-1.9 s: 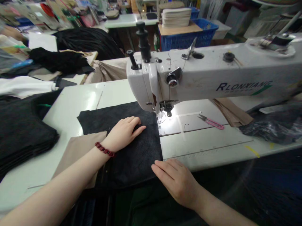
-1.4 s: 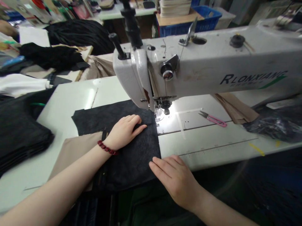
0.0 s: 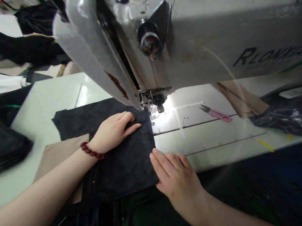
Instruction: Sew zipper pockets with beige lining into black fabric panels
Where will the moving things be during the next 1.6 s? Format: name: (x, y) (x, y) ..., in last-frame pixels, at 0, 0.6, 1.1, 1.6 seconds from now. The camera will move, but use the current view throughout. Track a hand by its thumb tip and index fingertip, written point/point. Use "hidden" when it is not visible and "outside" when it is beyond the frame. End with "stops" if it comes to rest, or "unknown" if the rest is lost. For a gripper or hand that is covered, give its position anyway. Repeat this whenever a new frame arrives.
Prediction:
black fabric panel with beige zipper pocket: (111, 154) (111, 156) (111, 155) (105, 155)
left hand: (141, 127)/(131, 124) (141, 124)/(130, 125) (141, 125)/(131, 123) (144, 143)/(148, 127)
right hand: (153, 180)/(151, 156) (154, 177)/(151, 157) (155, 177)/(151, 157) (159, 174)/(151, 158)

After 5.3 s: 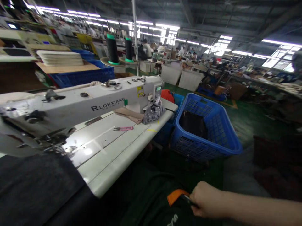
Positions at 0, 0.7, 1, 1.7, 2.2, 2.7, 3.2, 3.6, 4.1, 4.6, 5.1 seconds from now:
smartphone: (187, 200) (164, 158) (147, 168) (124, 185) (122, 186) (123, 186) (127, 186) (128, 187) stops
right hand: (193, 208)/(199, 210) (176, 157)/(178, 167) (159, 171)/(158, 183) (147, 192)/(143, 208) (141, 186)/(133, 173) (129, 194)/(120, 173) (128, 187)/(122, 176) (129, 185)/(123, 176) (129, 179)/(125, 177) (130, 173)/(125, 176) (131, 167)/(124, 174)

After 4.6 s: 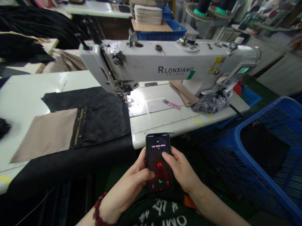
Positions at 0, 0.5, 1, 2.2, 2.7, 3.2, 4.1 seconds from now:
smartphone: (159, 163) (159, 162) (160, 162) (170, 167) (165, 175) (156, 179) (154, 176)
left hand: (154, 174)/(155, 145) (154, 172)/(155, 145) (155, 171)/(154, 142) (156, 153)/(160, 145) (149, 164)/(155, 153) (127, 167)/(133, 146) (131, 162)/(136, 144)
right hand: (164, 153)/(159, 151) (167, 148)/(158, 148) (176, 147)/(161, 145) (181, 153)/(158, 157) (179, 161)/(152, 168) (168, 163)/(142, 172) (166, 161)/(140, 171)

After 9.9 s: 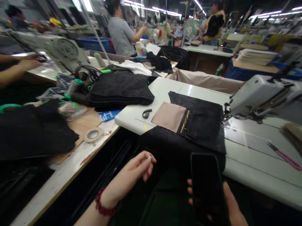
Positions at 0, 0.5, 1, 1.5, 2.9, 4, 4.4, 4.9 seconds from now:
smartphone: (208, 190) (193, 159) (193, 163) (190, 166) (183, 177) (73, 140) (82, 131) (84, 127)
white charging cable: (150, 158) (184, 192) (184, 193) (180, 198) (179, 222) (84, 168) (102, 155) (98, 156)
black ear-hook earphone: (147, 114) (147, 114) (147, 114) (147, 114) (147, 114) (147, 114) (144, 112) (137, 130)
left hand: (152, 158)/(155, 163) (192, 195)/(195, 202) (192, 196)/(194, 204) (186, 198)/(189, 206) (167, 184)/(188, 203) (63, 149)/(74, 145) (76, 137)/(86, 135) (78, 130)/(86, 132)
right hand: (220, 172)/(192, 174) (208, 153)/(183, 149) (211, 156)/(183, 152) (209, 162)/(178, 160) (198, 160)/(170, 159) (146, 121)/(144, 115) (144, 117)/(144, 115) (138, 137)/(133, 131)

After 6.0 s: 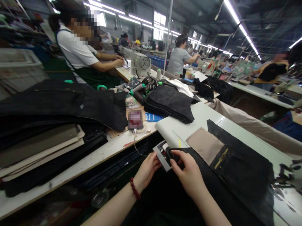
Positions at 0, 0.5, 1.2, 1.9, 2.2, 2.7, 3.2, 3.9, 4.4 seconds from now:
black ear-hook earphone: (170, 154) (158, 154) hidden hidden hidden hidden hidden hidden hidden
left hand: (156, 152)/(160, 153) (150, 157)/(154, 158) (162, 150)/(163, 152) (173, 157)/(171, 156) (173, 156)/(169, 150) (175, 157)/(178, 152) (230, 191)/(240, 183) (251, 212)/(273, 224) (249, 213)/(272, 223)
right hand: (172, 161)/(172, 153) (162, 161)/(159, 157) (186, 194)/(177, 184) unknown

